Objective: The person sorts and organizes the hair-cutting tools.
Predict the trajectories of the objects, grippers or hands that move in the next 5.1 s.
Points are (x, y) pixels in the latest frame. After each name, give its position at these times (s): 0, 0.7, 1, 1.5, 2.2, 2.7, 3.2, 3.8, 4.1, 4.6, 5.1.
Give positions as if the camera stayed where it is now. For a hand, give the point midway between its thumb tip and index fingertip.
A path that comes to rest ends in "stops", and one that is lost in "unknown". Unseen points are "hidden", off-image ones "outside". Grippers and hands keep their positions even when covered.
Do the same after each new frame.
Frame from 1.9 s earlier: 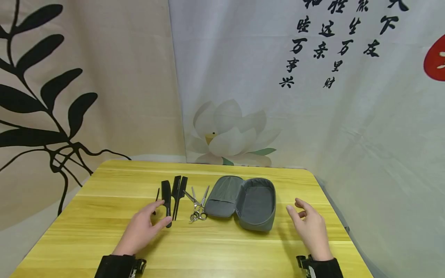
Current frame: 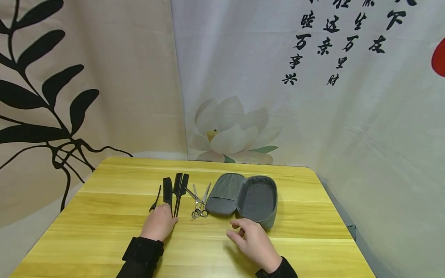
black comb with thick handle: (168, 196) (169, 197) (168, 197) (165, 193) (170, 180) (170, 177) (168, 178) (190, 182) (203, 187) (209, 190) (216, 196)
left hand: (170, 216) (165, 219) (163, 221) (157, 219) (169, 203) (173, 199) (172, 199) (189, 207) (200, 213) (205, 216) (209, 220)

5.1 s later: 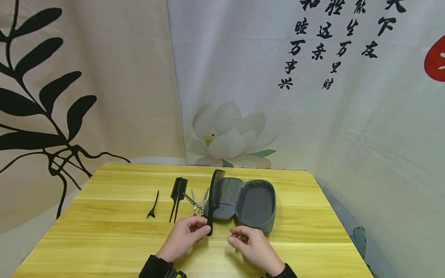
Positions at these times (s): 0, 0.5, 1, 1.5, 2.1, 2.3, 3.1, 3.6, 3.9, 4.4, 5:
black comb with thick handle: (213, 201) (221, 205) (227, 214) (219, 210) (199, 223) (200, 223) (205, 224) (206, 226) (206, 225) (214, 217) (220, 212)
left hand: (207, 226) (217, 233) (223, 237) (223, 238) (221, 234) (219, 232) (219, 236) (220, 237) (220, 235) (219, 234) (214, 225)
right hand: (226, 235) (223, 236) (220, 242) (221, 244) (224, 239) (225, 239) (226, 242) (224, 245) (225, 244) (228, 240) (230, 237)

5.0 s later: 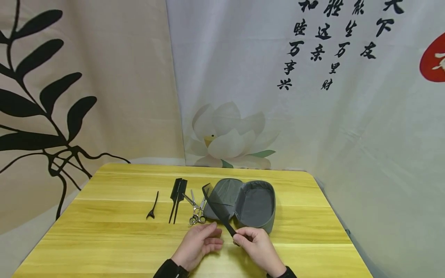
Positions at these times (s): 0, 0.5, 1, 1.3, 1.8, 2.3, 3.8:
black comb with thick handle: (220, 212) (220, 211) (221, 210) (221, 210) (222, 209) (226, 206) (264, 203)
left hand: (214, 225) (212, 217) (214, 214) (216, 212) (222, 212) (223, 223) (225, 229)
right hand: (230, 237) (230, 236) (230, 236) (230, 236) (231, 235) (233, 232) (262, 214)

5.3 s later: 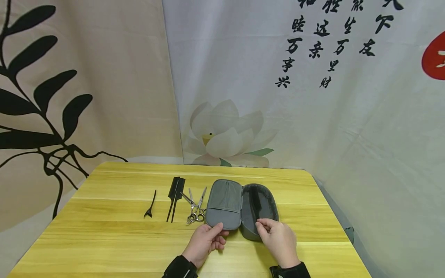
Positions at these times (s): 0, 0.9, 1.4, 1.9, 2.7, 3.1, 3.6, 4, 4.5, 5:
left hand: (224, 228) (224, 228) (224, 228) (225, 228) (224, 228) (224, 228) (224, 228) (224, 228) (225, 230) (229, 237)
right hand: (253, 222) (255, 224) (255, 226) (253, 227) (251, 231) (249, 230) (249, 228) (252, 223) stops

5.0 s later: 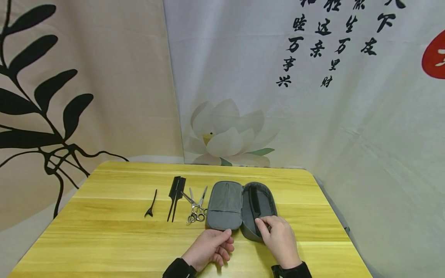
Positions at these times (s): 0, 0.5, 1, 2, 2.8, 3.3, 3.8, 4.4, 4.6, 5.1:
black rat-tail comb: (172, 194) (172, 194) (172, 194) (171, 195) (170, 198) (173, 198) (187, 180) (220, 187) (232, 194) (244, 204)
left hand: (229, 236) (205, 216) (174, 210) (166, 211) (161, 219) (158, 218) (175, 205) (210, 219) (222, 227) (233, 237)
right hand: (255, 222) (251, 222) (240, 227) (237, 229) (237, 230) (237, 229) (238, 229) (237, 228) (236, 228) (234, 230)

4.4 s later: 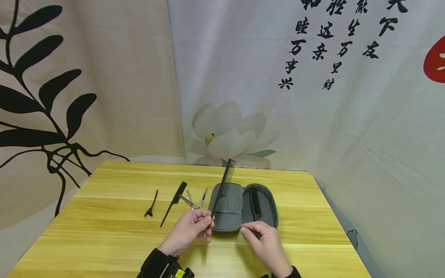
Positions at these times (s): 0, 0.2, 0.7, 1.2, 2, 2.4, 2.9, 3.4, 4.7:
black rat-tail comb: (222, 188) (233, 194) (246, 204) (245, 206) (225, 223) (219, 224) (217, 220) (222, 216) (246, 200)
left hand: (211, 219) (223, 228) (234, 238) (236, 240) (218, 219) (215, 217) (210, 214) (209, 213) (213, 227)
right hand: (238, 229) (237, 229) (235, 231) (234, 234) (227, 243) (226, 242) (231, 235) (235, 231) (251, 219)

